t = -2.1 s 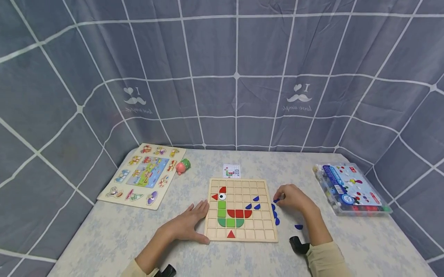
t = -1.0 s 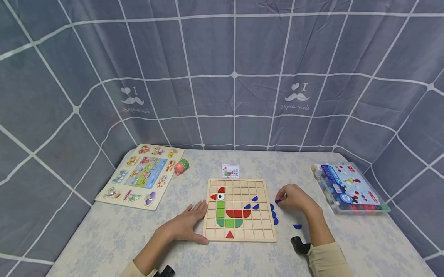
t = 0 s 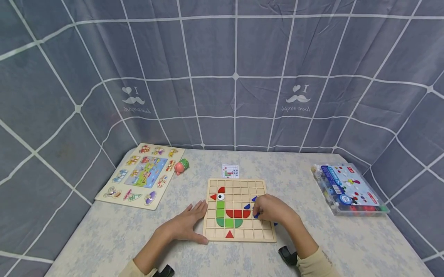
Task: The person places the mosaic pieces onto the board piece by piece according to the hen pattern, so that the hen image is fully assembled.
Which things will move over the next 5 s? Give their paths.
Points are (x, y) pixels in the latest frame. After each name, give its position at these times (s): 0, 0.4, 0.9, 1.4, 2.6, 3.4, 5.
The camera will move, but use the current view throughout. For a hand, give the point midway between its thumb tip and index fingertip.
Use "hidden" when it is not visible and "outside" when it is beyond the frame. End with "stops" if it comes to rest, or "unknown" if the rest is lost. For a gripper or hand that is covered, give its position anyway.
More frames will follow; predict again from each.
right hand: (254, 219) (254, 218) (263, 212) (269, 208) (269, 207) (275, 207) (275, 209)

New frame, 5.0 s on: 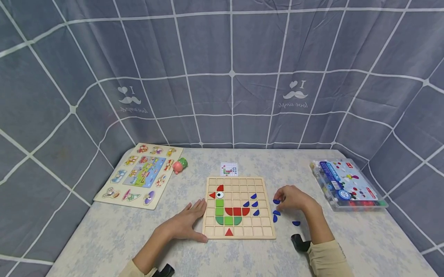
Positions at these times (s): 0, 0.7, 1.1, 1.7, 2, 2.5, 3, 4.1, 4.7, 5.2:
blue semicircle mosaic piece: (276, 202) (274, 201) (265, 195) (259, 196) stops
right hand: (274, 207) (273, 203) (264, 198) (259, 198) (259, 198) (259, 199) (260, 198) (274, 212) (281, 214) (282, 213)

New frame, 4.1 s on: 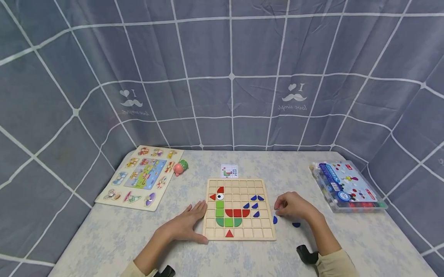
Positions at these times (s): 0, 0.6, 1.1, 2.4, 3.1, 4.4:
blue semicircle mosaic piece: (277, 213) (283, 212) (283, 211) (280, 207) (262, 206) (262, 206)
right hand: (274, 214) (281, 215) (282, 214) (278, 211) (262, 209) (260, 208)

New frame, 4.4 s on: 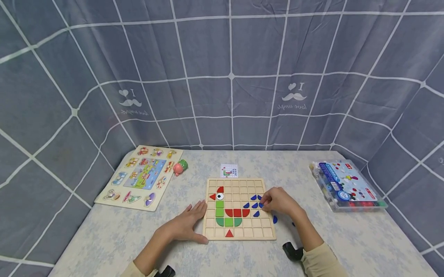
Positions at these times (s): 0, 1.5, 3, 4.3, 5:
blue semicircle mosaic piece: (275, 219) (276, 218) (280, 214) (276, 210) (264, 213)
right hand: (260, 207) (274, 219) (280, 219) (275, 214) (264, 217)

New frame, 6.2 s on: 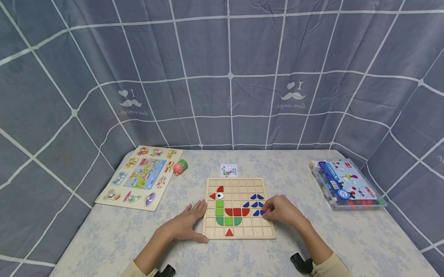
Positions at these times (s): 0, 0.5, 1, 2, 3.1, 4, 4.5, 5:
blue semicircle mosaic piece: (296, 223) (296, 223) (296, 223) (290, 219) (288, 215) (282, 215) (267, 219) (264, 221)
right hand: (261, 216) (263, 216) (278, 219) (290, 223) (287, 220) (281, 220) (266, 224) (263, 225)

